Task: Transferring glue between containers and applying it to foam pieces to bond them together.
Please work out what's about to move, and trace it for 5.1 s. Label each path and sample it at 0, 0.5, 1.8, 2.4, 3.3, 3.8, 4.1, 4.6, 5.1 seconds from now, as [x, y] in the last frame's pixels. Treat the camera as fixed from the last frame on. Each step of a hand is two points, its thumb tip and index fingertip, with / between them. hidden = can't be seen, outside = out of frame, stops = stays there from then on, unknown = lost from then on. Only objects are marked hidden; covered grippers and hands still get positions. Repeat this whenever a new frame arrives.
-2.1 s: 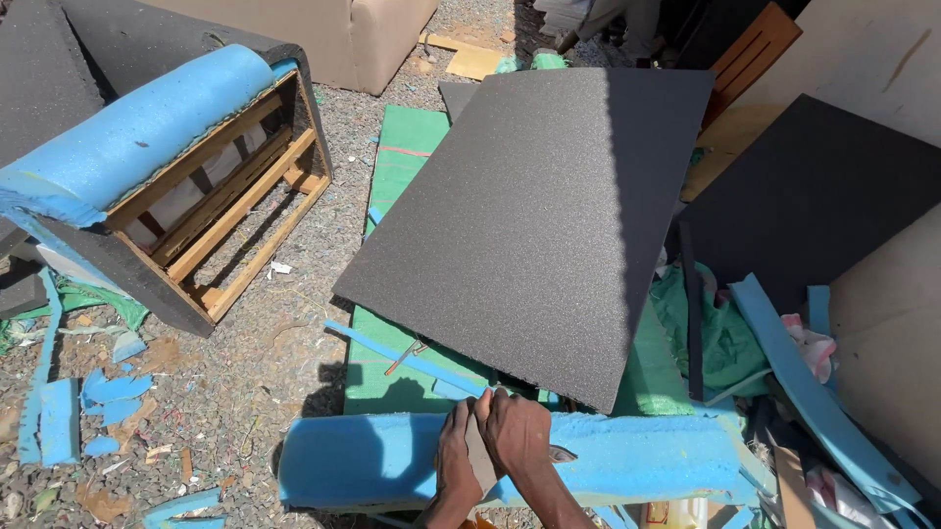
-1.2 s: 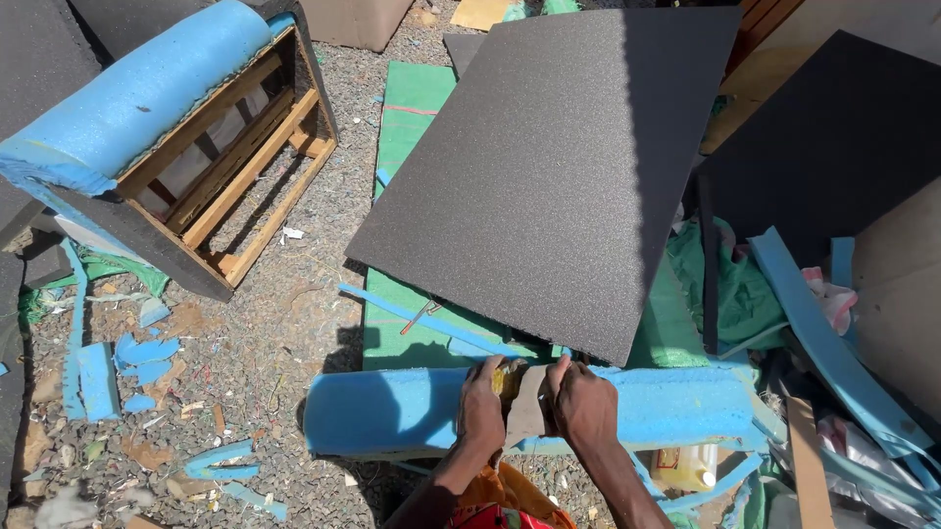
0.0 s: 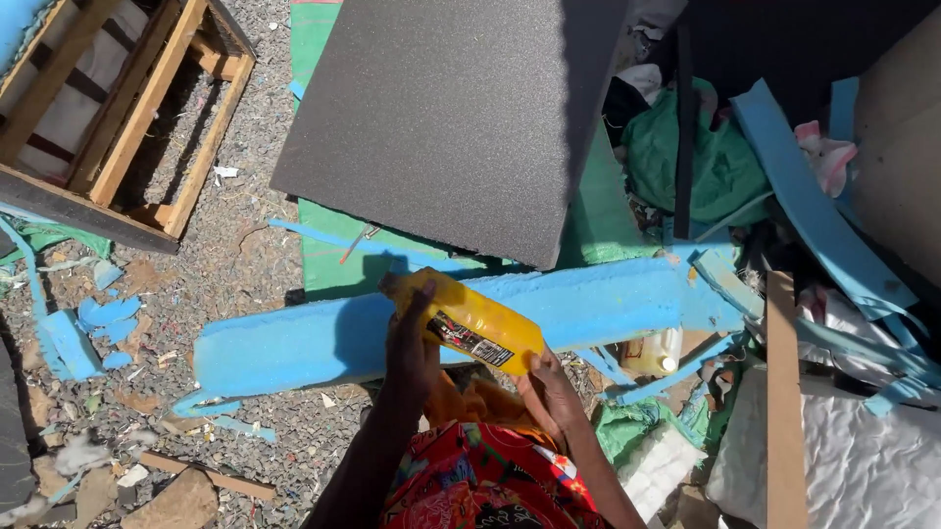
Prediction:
yellow glue bottle: [470, 322] [607, 285] [659, 240] [529, 248] [331, 281] [426, 267] [281, 265] [245, 272] [247, 269]
left hand: [428, 325]/[431, 292] [533, 340]/[497, 337] [277, 479]/[286, 472] [89, 424]/[102, 422] [95, 429]/[108, 423] [74, 443]/[100, 451] outside/[27, 366] outside/[18, 352] outside/[12, 396]
right hand: [532, 358]/[525, 326] [589, 290]/[601, 266] [634, 231]/[660, 239] [500, 238]/[534, 247] [320, 275]/[350, 274] [404, 257]/[431, 267] [260, 261]/[296, 260] [229, 265]/[264, 265] [223, 266]/[258, 266]

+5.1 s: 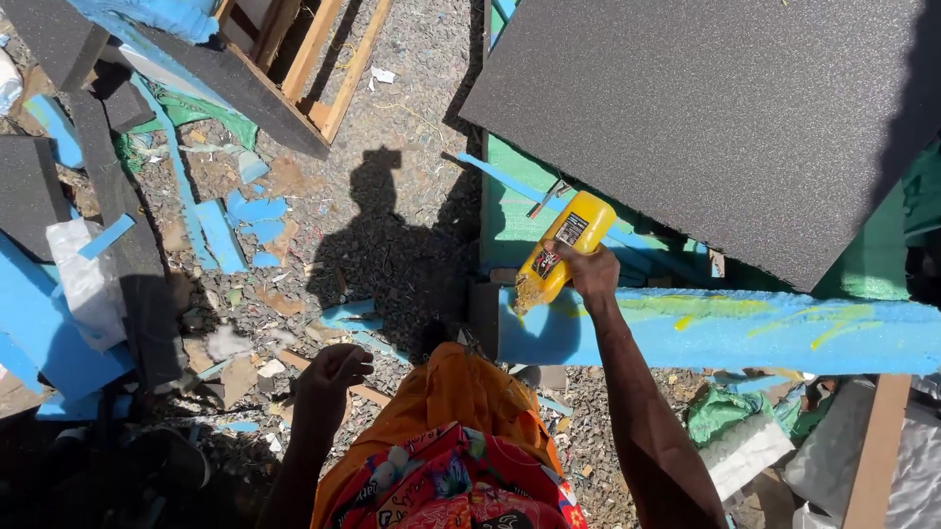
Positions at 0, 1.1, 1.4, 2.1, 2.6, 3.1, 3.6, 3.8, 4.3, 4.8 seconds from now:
yellow glue bottle: [563, 251] [722, 358] [760, 396] [785, 432] [730, 404] [638, 405] [591, 421] [641, 435] [609, 403] [619, 347]
left hand: [358, 353]/[363, 351] [392, 466]/[395, 460] [426, 461]/[418, 442] [420, 472]/[409, 442] [461, 490]/[439, 475] [370, 499]/[363, 488] [332, 474]/[321, 458] [296, 472]/[288, 440] [315, 477]/[301, 455] [295, 497]/[294, 487]
right hand: [548, 247]/[563, 246] [708, 345]/[728, 361] [751, 387]/[769, 394] [788, 422]/[771, 425] [731, 399]/[734, 401] [642, 403]/[646, 411] [596, 419]/[597, 423] [646, 430]/[629, 435] [600, 400]/[617, 400] [604, 351]/[633, 348]

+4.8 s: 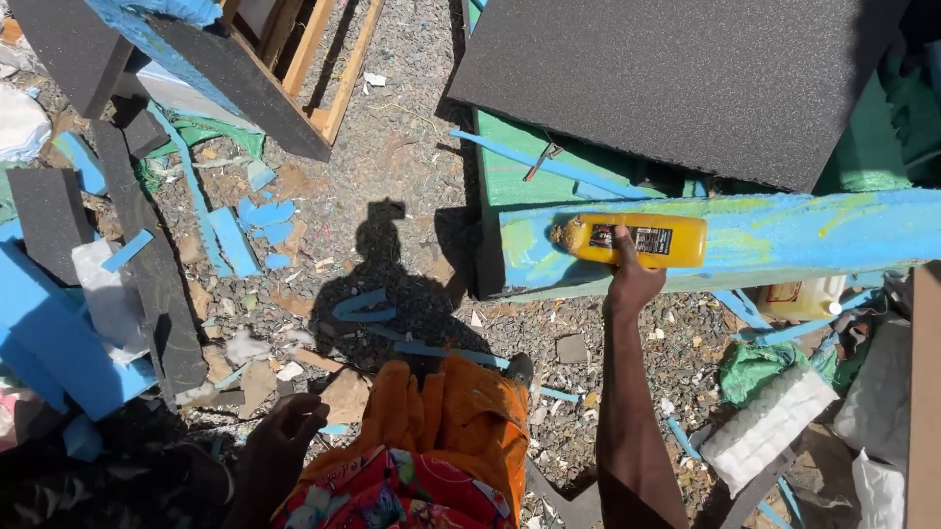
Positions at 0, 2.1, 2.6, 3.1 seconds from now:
yellow glue bottle: [632, 240] [597, 242] [887, 322] [920, 269]
right hand: [617, 240]/[647, 244] [563, 244]/[594, 252] [890, 295]/[876, 323] [918, 254]/[911, 266]

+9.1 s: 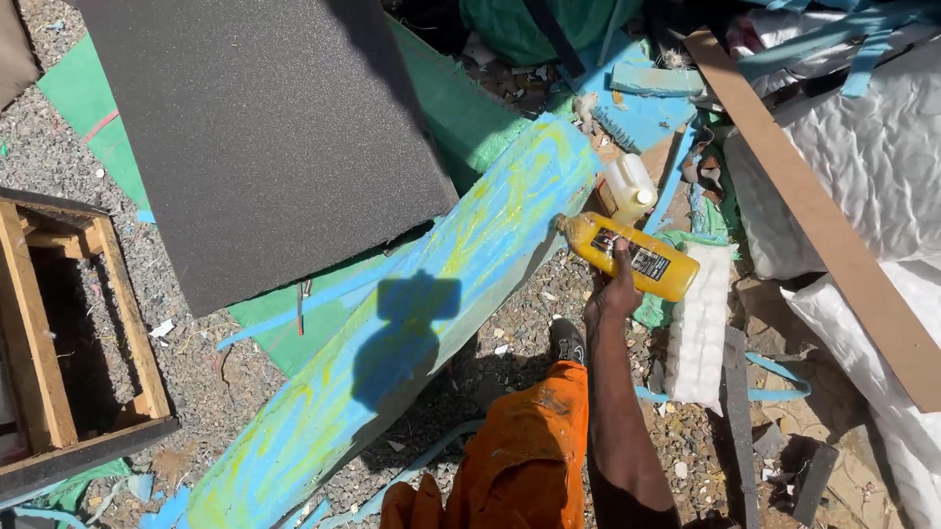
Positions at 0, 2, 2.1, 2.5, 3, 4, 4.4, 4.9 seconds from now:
yellow glue bottle: [629, 256] [509, 360] [482, 381] [476, 386] [487, 414] [452, 394] [405, 436] [341, 513]
right hand: [616, 244]/[623, 265] [493, 369]/[502, 353] [476, 371]/[479, 368] [467, 380]/[471, 372] [457, 408]/[472, 404] [454, 392]/[427, 412] [405, 436]/[384, 440] [359, 509]/[334, 517]

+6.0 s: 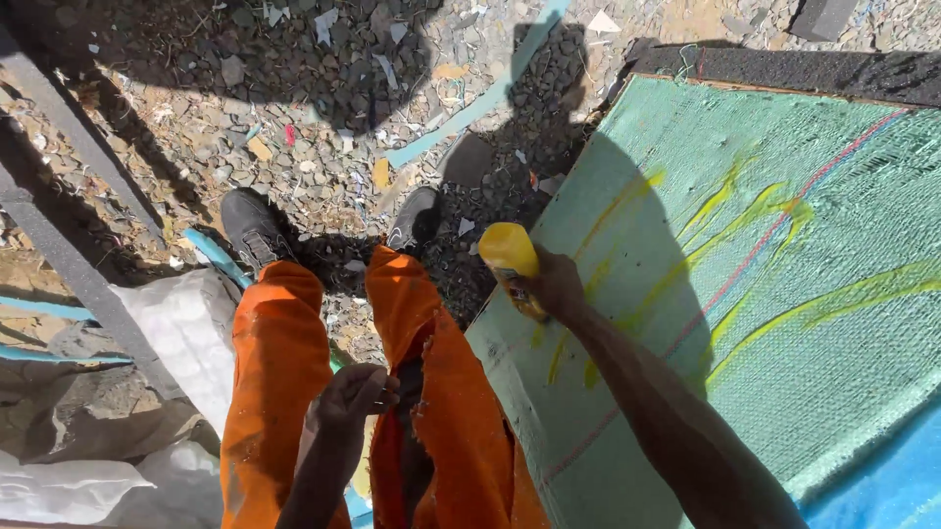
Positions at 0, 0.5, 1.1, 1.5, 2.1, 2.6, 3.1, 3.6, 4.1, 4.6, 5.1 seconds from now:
yellow glue bottle: [513, 267] [515, 212] [508, 186] [518, 217] [479, 522] [606, 303] [616, 305] [461, 459] [457, 444] [441, 397] [458, 299]
left hand: [381, 374]/[385, 372] [371, 367]/[384, 372] [377, 371]/[388, 378] [371, 391]/[372, 392] [257, 460]/[265, 457] [279, 521]/[282, 521] [293, 523]/outside outside outside outside outside
right hand: [515, 274]/[526, 240] [511, 217]/[535, 187] [502, 197]/[517, 170] [516, 236]/[521, 201] [471, 527]/[491, 483] [590, 327]/[635, 295] [585, 325]/[626, 288] [454, 484]/[470, 431] [454, 455]/[466, 422] [432, 409]/[446, 381] [448, 312]/[469, 292]

